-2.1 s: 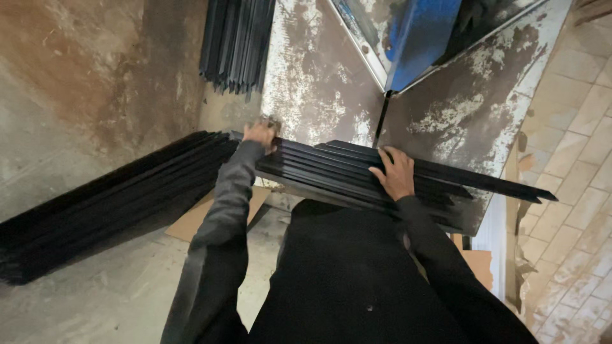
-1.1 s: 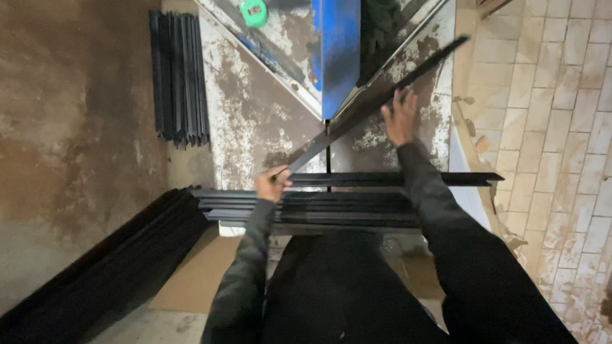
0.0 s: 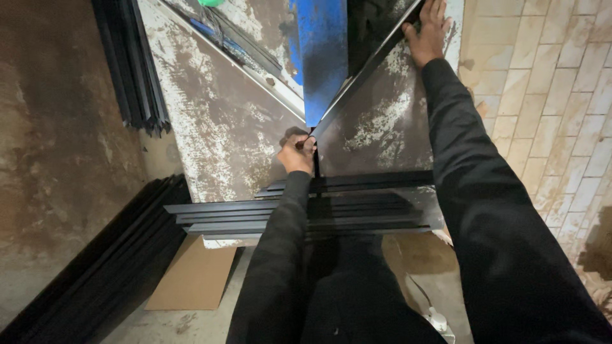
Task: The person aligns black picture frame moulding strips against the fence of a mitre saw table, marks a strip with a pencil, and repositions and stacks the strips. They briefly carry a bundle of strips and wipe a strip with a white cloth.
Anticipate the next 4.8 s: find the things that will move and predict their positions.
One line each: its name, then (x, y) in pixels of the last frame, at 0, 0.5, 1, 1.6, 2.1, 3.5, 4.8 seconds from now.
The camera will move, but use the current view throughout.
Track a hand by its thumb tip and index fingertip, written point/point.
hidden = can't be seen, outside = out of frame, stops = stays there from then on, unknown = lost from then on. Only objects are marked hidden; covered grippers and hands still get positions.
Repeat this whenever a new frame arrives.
black frame moulding strip: (377, 61) (372, 67) (380, 55) (385, 45) (391, 93) (390, 205) (390, 205)
black frame moulding strip: (292, 204) (292, 204) (292, 204) (292, 204) (292, 204) (283, 251) (368, 131)
left hand: (313, 130)/(309, 129) (315, 129)/(311, 130) (268, 138)/(259, 134) (224, 159)/(173, 161) (247, 203)/(217, 191) (209, 250)/(187, 237) (306, 189)/(302, 185)
right hand: (392, 14)/outside (341, 97)/(375, 39) (338, 105)/(373, 51) (337, 102)/(370, 45) (335, 158)/(368, 105) (342, 252)/(337, 241) (384, 83)/(414, 52)

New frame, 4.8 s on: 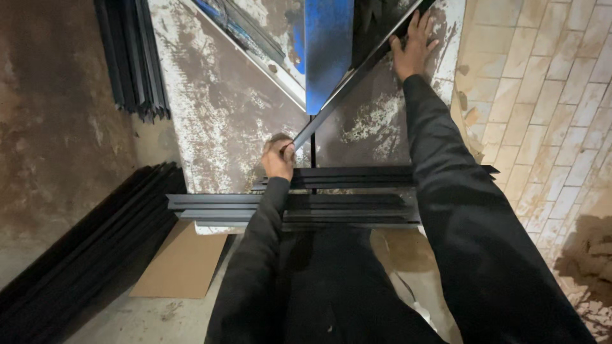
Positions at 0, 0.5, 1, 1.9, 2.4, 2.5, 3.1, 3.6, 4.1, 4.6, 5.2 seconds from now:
black frame moulding strip: (363, 72) (370, 62) (367, 66) (377, 38) (386, 0) (386, 10) (406, 49) (408, 124) (393, 165) (395, 171) (395, 171)
black frame moulding strip: (289, 199) (289, 199) (289, 199) (289, 199) (289, 199) (289, 199) (289, 199) (289, 199) (277, 194) (269, 194) (369, 57)
left hand: (294, 137)/(289, 132) (303, 124)/(298, 121) (309, 115)/(305, 115) (207, 131)/(172, 135) (199, 107)/(155, 107) (202, 117)/(155, 114) (311, 159)/(307, 146) (210, 97)/(202, 97) (192, 194)/(170, 178) (164, 221)/(160, 213) (289, 138)/(288, 135)

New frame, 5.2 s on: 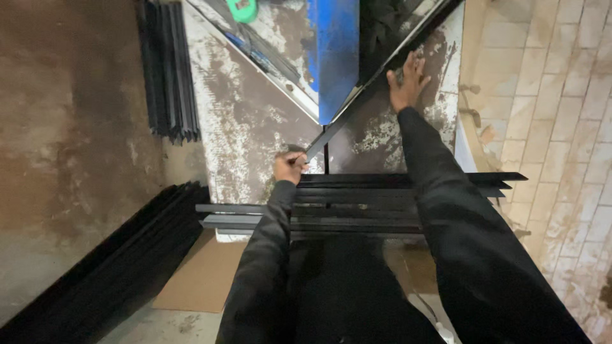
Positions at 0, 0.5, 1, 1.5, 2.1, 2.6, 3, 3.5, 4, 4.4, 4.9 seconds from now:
black frame moulding strip: (381, 76) (380, 84) (379, 82) (390, 72) (399, 61) (403, 87) (396, 129) (436, 138) (418, 207) stops
black frame moulding strip: (311, 210) (311, 210) (311, 210) (311, 210) (311, 210) (311, 210) (311, 210) (311, 210) (311, 210) (311, 210) (307, 257)
left hand: (308, 148)/(307, 146) (317, 140)/(312, 135) (320, 137)/(314, 133) (316, 138)/(311, 132) (246, 161)/(195, 155) (248, 196)/(200, 192) (376, 291)/(380, 276) (369, 272)/(371, 265) (363, 270)/(365, 263) (324, 248)/(319, 236) (220, 265)/(210, 245)
right hand: (378, 56)/(412, 27) (395, 32)/outside (393, 40)/(423, 1) (342, 116)/(373, 68) (340, 115)/(374, 65) (338, 155)/(372, 109) (357, 200)/(374, 166) (358, 213)/(371, 198) (342, 248)/(345, 234) (352, 250)/(355, 236) (345, 276)/(340, 262)

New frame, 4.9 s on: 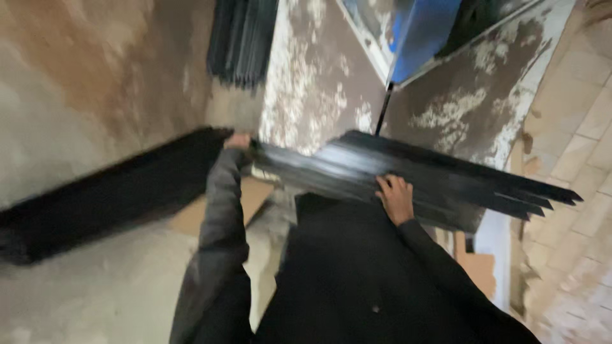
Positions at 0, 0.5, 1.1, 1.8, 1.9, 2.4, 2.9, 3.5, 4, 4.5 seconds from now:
black frame moulding strip: (339, 174) (318, 162) (465, 62) (459, 60) (460, 57) (457, 59) (472, 48) (492, 25) (469, 96) (503, 96)
left hand: (259, 143)/(254, 122) (242, 153)/(242, 134) (388, 93)/(385, 93) (415, 65)/(411, 64) (417, 65)/(412, 65) (406, 69)/(403, 67) (318, 79)/(304, 66) (296, 85)/(270, 81) (309, 161)/(289, 146) (316, 150)/(309, 148)
right hand: (377, 193)/(378, 177) (411, 184)/(412, 167) (494, 27)/(532, 4) outside outside (431, 59)/(487, 10) (420, 66)/(469, 21) (418, 60)/(471, 14) (396, 139)/(438, 101) (426, 135)/(423, 124)

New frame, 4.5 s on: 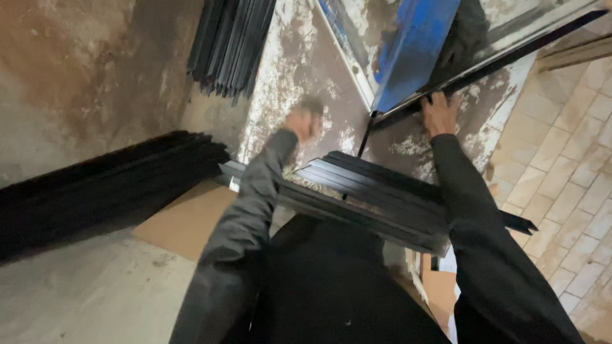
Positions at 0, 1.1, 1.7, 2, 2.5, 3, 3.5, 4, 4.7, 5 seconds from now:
black frame moulding strip: (488, 69) (425, 180) hidden hidden hidden hidden hidden hidden hidden hidden
black frame moulding strip: (330, 201) (313, 184) (434, 129) (460, 84) (442, 75) (440, 74) (443, 76) (446, 75) (447, 109) (451, 130)
left hand: (314, 110)/(306, 108) (243, 158)/(240, 146) (315, 148)/(314, 144) (363, 108)/(361, 109) (373, 100)/(372, 96) (382, 97)/(379, 93) (362, 90)/(355, 89) (289, 110)/(252, 92) (290, 154)/(273, 134) (291, 167)/(290, 156)
right hand: (419, 100)/(417, 89) (340, 202)/(347, 175) (421, 132)/(434, 118) (461, 54)/(505, 46) (479, 35)/(516, 10) (468, 36)/(512, 4) (404, 84)/(453, 51) (401, 90)/(447, 58) (373, 145)/(417, 114) (381, 173)/(403, 144)

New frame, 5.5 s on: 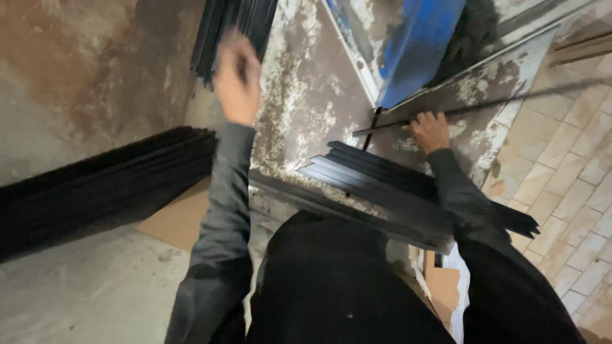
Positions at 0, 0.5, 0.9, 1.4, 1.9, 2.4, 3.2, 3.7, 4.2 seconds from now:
black frame moulding strip: (480, 107) (424, 189) (429, 187) (429, 187) (429, 187) hidden hidden hidden hidden
black frame moulding strip: (339, 206) (311, 211) (314, 218) (337, 217) (371, 211) (459, 99) (475, 54) (464, 58) (458, 63)
left hand: (252, 61)/(245, 53) (247, 186)/(253, 172) (253, 183)/(260, 174) (262, 180)/(265, 172) (276, 207)/(274, 195) (343, 133)/(342, 134) (385, 101)/(384, 98) (384, 100)/(383, 98) (313, 94)/(306, 78)
right hand: (398, 124)/(409, 119) (356, 178)/(360, 165) (336, 205)/(342, 181) (344, 214)/(344, 209) (387, 202)/(398, 205) (454, 81)/(498, 67) (503, 24)/outside (433, 73)/(489, 35) (410, 90)/(457, 54)

